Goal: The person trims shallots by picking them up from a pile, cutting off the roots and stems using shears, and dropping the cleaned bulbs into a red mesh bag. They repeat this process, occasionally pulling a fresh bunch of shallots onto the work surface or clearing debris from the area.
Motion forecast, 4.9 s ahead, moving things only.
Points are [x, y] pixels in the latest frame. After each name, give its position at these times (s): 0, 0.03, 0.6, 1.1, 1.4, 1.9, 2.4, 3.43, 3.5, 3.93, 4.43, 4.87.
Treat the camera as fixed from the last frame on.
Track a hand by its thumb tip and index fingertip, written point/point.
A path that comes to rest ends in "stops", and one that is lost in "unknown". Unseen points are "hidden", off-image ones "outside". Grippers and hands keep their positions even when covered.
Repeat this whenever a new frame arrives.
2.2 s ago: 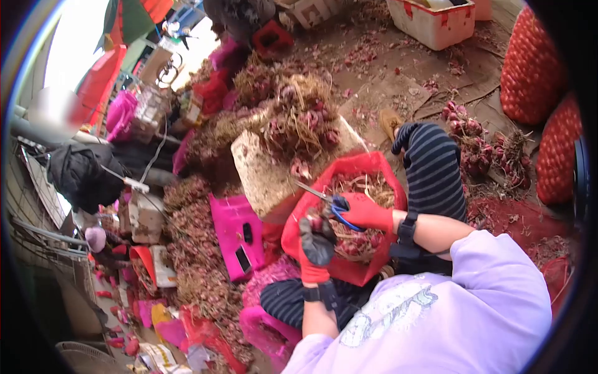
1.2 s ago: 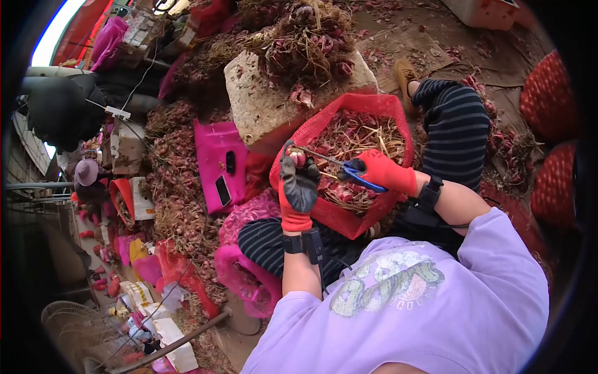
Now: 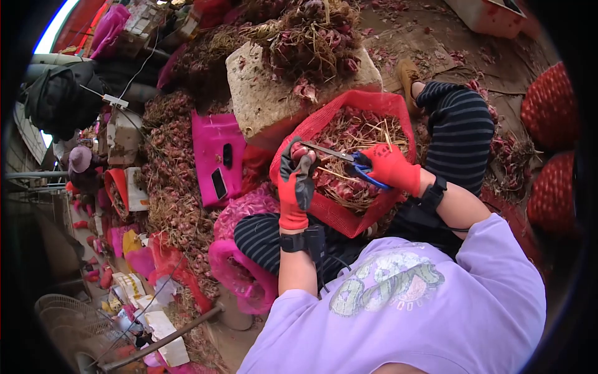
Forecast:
blue-handled metal shears: [349, 158] [348, 158] [342, 122] [334, 129] [329, 130] [337, 123] [334, 130] [335, 127] [329, 130] [336, 121] [328, 140] [341, 117]
small cluster of red shallots: [301, 153] [301, 153] [324, 151] [323, 150] [320, 151] [327, 157] [322, 161] [319, 151] [320, 150] [323, 150] [321, 154] [328, 147]
left hand: [306, 158]/[298, 143] [305, 158]/[298, 144] [296, 153]/[309, 142] [315, 161]/[310, 149] [314, 163]/[312, 148] [306, 167]/[301, 140] [304, 161]/[311, 153] [312, 154]/[311, 146] [312, 154]/[310, 145] [321, 154]/[323, 149] [326, 162]/[329, 161] [330, 152]/[324, 143]
right hand: [356, 172]/[361, 162] [356, 172]/[361, 162] [344, 142]/[334, 146] [329, 150]/[325, 144] [327, 153]/[326, 152] [337, 141]/[329, 144] [334, 147]/[327, 152] [331, 150]/[333, 149] [329, 151]/[332, 148] [335, 142]/[333, 141] [335, 151]/[339, 140] [342, 139]/[334, 135]

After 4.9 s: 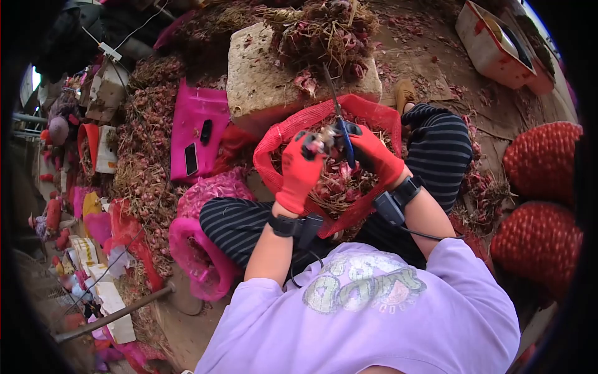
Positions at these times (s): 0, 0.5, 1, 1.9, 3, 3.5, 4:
blue-handled metal shears: [340, 117] [327, 132] [374, 105] [362, 103] [347, 123] [360, 117] [338, 128]
small cluster of red shallots: [320, 143] [309, 141] [303, 153] [312, 149] [317, 148] [329, 146] [319, 149]
left hand: [322, 149]/[318, 139] [309, 144]/[310, 142] [297, 150]/[302, 141] [321, 158]/[319, 148] [323, 160]/[314, 142] [318, 167]/[308, 145] [309, 154]/[317, 151]
right hand: [337, 138]/[328, 133] [324, 144]/[327, 129] [366, 116]/[353, 104] [352, 122]/[340, 114] [332, 136]/[328, 132] [347, 131]/[339, 129] [330, 145]/[326, 144]

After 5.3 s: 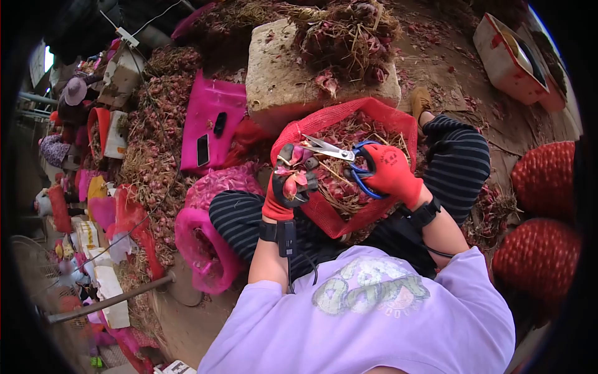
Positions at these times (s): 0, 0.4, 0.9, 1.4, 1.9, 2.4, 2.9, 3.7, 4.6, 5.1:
blue-handled metal shears: [346, 155] [349, 157] [351, 156] [351, 157] [349, 157] [355, 150] [338, 155] [327, 169] [350, 137] [345, 145]
small cluster of red shallots: [296, 168] [300, 171] [296, 170] [300, 170] [296, 174] [297, 166] [322, 179] [317, 166] [322, 164] [308, 155]
left hand: [290, 159]/[291, 161] [294, 151]/[302, 156] [286, 150]/[295, 155] [297, 176]/[305, 164] [295, 173]/[304, 162] [291, 165]/[293, 155] [324, 180]/[330, 165] [315, 177]/[322, 170] [323, 173]/[326, 165] [313, 172]/[302, 148]
right hand: [356, 174]/[360, 153] [366, 175]/[370, 157] [365, 173]/[370, 153] [357, 178]/[363, 167] [363, 173]/[368, 150] [362, 170]/[367, 153] [338, 167]/[344, 155] [339, 171]/[340, 150] [342, 154]/[342, 152] [340, 164]/[344, 155]

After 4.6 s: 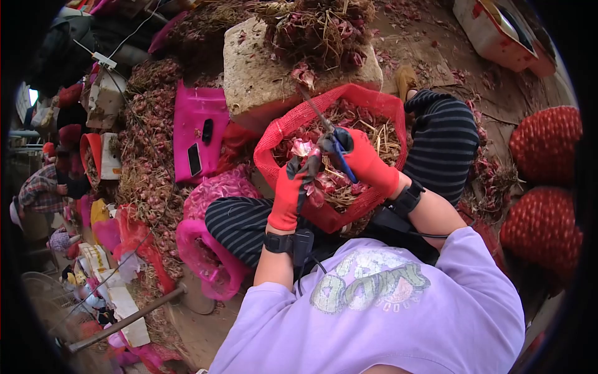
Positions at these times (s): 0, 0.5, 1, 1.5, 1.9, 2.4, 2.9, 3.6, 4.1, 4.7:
blue-handled metal shears: [330, 129] [326, 138] [334, 123] [320, 148] [326, 150] [328, 154] [331, 154] [334, 156] [322, 138] [345, 119]
small cluster of red shallots: [306, 161] [290, 154] [307, 156] [287, 176] [284, 176] [284, 169] [284, 172] [290, 172] [294, 151] [307, 146]
left hand: [308, 170]/[310, 161] [299, 170]/[284, 147] [312, 173]/[307, 152] [276, 174]/[276, 151] [276, 172]/[282, 158] [282, 167]/[288, 160] [284, 175]/[296, 160] [282, 168]/[295, 158] [283, 148]/[301, 128] [311, 164]/[302, 143]
right hand: [323, 149]/[324, 146] [322, 159]/[327, 149] [322, 147]/[319, 149] [331, 166]/[335, 145] [341, 165]/[345, 143] [341, 172]/[343, 153] [344, 170]/[344, 148] [347, 170]/[348, 160] [321, 158]/[316, 158] [331, 139]/[325, 135]

